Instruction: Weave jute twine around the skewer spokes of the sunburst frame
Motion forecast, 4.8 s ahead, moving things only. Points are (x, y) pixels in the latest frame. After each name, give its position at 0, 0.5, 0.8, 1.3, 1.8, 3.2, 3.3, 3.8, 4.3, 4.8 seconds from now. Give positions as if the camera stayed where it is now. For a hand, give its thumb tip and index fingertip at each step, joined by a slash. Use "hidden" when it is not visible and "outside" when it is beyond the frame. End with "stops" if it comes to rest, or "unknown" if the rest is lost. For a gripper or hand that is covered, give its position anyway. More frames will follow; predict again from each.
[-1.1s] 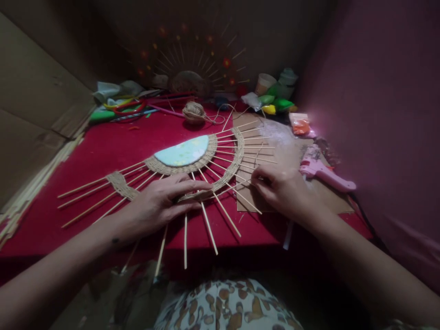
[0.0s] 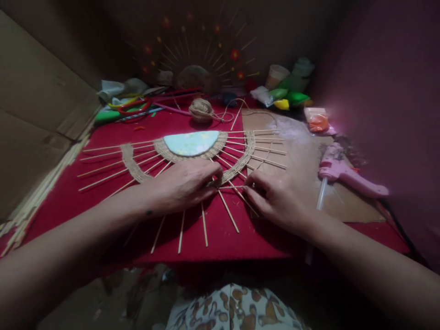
jute twine strand: (244, 186) (246, 197) (252, 197) (254, 221) (264, 227) (269, 188) (269, 179) (263, 149) (259, 150) (249, 167)
left hand: (217, 188)/(218, 184) (211, 186)/(223, 183) (212, 188)/(220, 193) (212, 188)/(222, 190) (211, 190)/(219, 193) (212, 187)/(228, 186) (212, 187)/(228, 186) (211, 187)/(225, 181) (218, 182)/(220, 177) (228, 177)/(224, 176)
right hand: (248, 188)/(247, 193) (253, 200)/(250, 206) (260, 200)/(256, 206) (266, 223)/(257, 229) (277, 227)/(279, 242) (288, 209)/(277, 213) (286, 195)/(277, 197) (262, 150)/(265, 151) (262, 152)/(259, 155) (253, 171)/(249, 174)

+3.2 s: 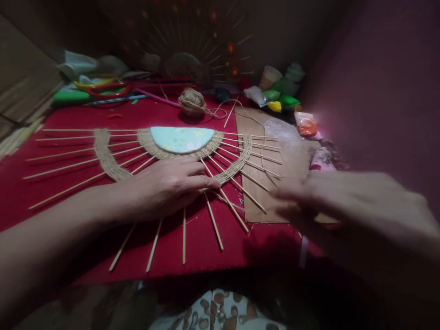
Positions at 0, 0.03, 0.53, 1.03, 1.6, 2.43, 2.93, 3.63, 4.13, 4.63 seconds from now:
jute twine strand: (271, 191) (270, 180) (256, 150) (252, 150) (243, 167) (241, 171) (252, 178) (278, 186) (265, 144) (251, 150)
left hand: (203, 188)/(221, 187) (203, 188)/(221, 187) (202, 188)/(218, 182) (211, 183)/(213, 177) (220, 177)/(216, 176) (223, 184)/(220, 167) (222, 184)/(223, 169) (219, 183)/(218, 167) (216, 186)/(217, 174) (215, 185)/(219, 168)
right hand: (292, 214)/(280, 218) (289, 199)/(279, 201) (255, 151)/(258, 152) (256, 152)/(252, 156) (248, 172)/(243, 175) (247, 174)/(245, 176) (261, 178)/(257, 183) (287, 187)/(285, 195) (268, 142)/(268, 149) (253, 150)/(252, 153)

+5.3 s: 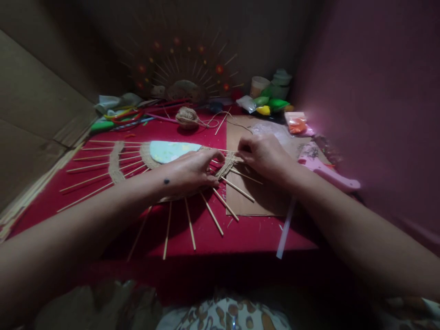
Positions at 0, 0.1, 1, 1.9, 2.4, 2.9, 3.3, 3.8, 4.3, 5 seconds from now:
jute twine strand: (238, 152) (244, 153) (252, 162) (272, 168) (255, 139) (256, 143) (269, 145) (287, 129) (282, 126) (256, 142)
left hand: (218, 181)/(223, 164) (218, 180)/(223, 165) (221, 179)/(224, 165) (226, 174)/(229, 162) (222, 179)/(228, 165) (240, 167)/(239, 166) (237, 166)/(236, 169) stops
right hand: (240, 151)/(239, 154) (245, 154)/(247, 156) (256, 160)/(258, 164) (278, 168)/(274, 172) (256, 138)/(256, 142) (261, 141)/(263, 144) (272, 144)/(272, 146) (291, 125)/(285, 129) (284, 122)/(285, 123) (261, 153)/(247, 152)

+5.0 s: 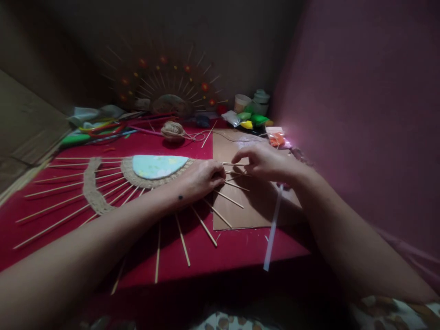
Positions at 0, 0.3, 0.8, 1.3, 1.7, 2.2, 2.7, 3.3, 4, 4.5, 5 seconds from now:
sunburst frame of wooden skewers: (158, 184) (158, 184) (159, 184) (159, 183) (157, 181) (157, 181) (162, 183) (159, 182) (152, 178) (149, 175) (153, 168)
jute twine strand: (241, 156) (241, 169) (234, 162) (240, 158) (251, 157) (256, 158) (236, 147) (250, 160) (236, 155) (230, 162) (228, 161)
left hand: (222, 180)/(223, 182) (217, 167)/(218, 168) (220, 183)/(223, 166) (221, 178)/(231, 170) (221, 175)/(229, 165) (220, 173)/(229, 158) (229, 185)/(243, 172) (223, 177)/(233, 166) (215, 170)/(228, 151) (214, 164)/(225, 144) (220, 150)/(228, 146)
right hand: (246, 166)/(234, 165) (245, 172)/(243, 174) (239, 161)/(236, 163) (240, 156)/(242, 159) (250, 158)/(258, 160) (257, 159)/(257, 161) (236, 146)/(241, 150) (253, 164)/(249, 167) (246, 168)/(227, 158) (228, 171)/(221, 151) (230, 173)/(219, 152)

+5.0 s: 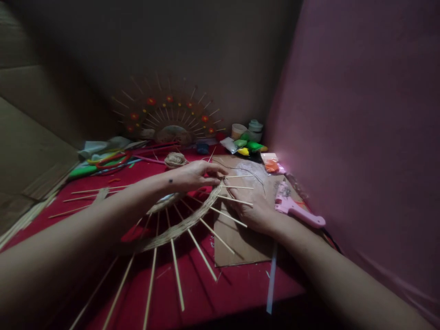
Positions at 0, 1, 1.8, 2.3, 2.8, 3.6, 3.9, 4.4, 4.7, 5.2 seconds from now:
sunburst frame of wooden skewers: (159, 204) (159, 197) (156, 193) (158, 200) (161, 200) (162, 205) stops
jute twine strand: (228, 191) (238, 188) (225, 197) (219, 204) (218, 200) (217, 195) (246, 186) (247, 169) (255, 175) (254, 175)
left hand: (221, 182)/(228, 177) (227, 173)/(215, 181) (223, 163)/(219, 170) (224, 169)/(222, 173) (223, 171)/(222, 174) (213, 208)/(212, 210) (213, 204)/(208, 208) stops
right hand: (230, 202)/(219, 182) (243, 192)/(234, 192) (238, 203)/(215, 197) (224, 211)/(205, 210) unknown

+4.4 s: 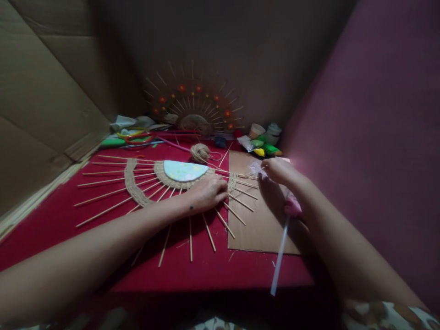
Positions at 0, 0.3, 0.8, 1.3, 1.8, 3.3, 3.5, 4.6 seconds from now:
sunburst frame of wooden skewers: (184, 186) (184, 186) (184, 186) (183, 187) (185, 187) (185, 194) (187, 192) (189, 196)
jute twine strand: (261, 169) (269, 175) (267, 175) (239, 158) (227, 187) (221, 208) (227, 218) (200, 212)
left hand: (228, 194)/(222, 197) (227, 193)/(223, 196) (227, 194)/(222, 196) (222, 189)/(220, 194) (223, 190)/(217, 193) (216, 234)/(214, 242) (226, 244)/(228, 253) (178, 223)/(172, 229)
right hand: (267, 169)/(264, 171) (268, 177)/(269, 172) (273, 176)/(271, 177) (251, 163)/(236, 147) (234, 190)/(229, 191) (229, 207)/(221, 210) (227, 209)/(221, 212) (232, 208)/(224, 208)

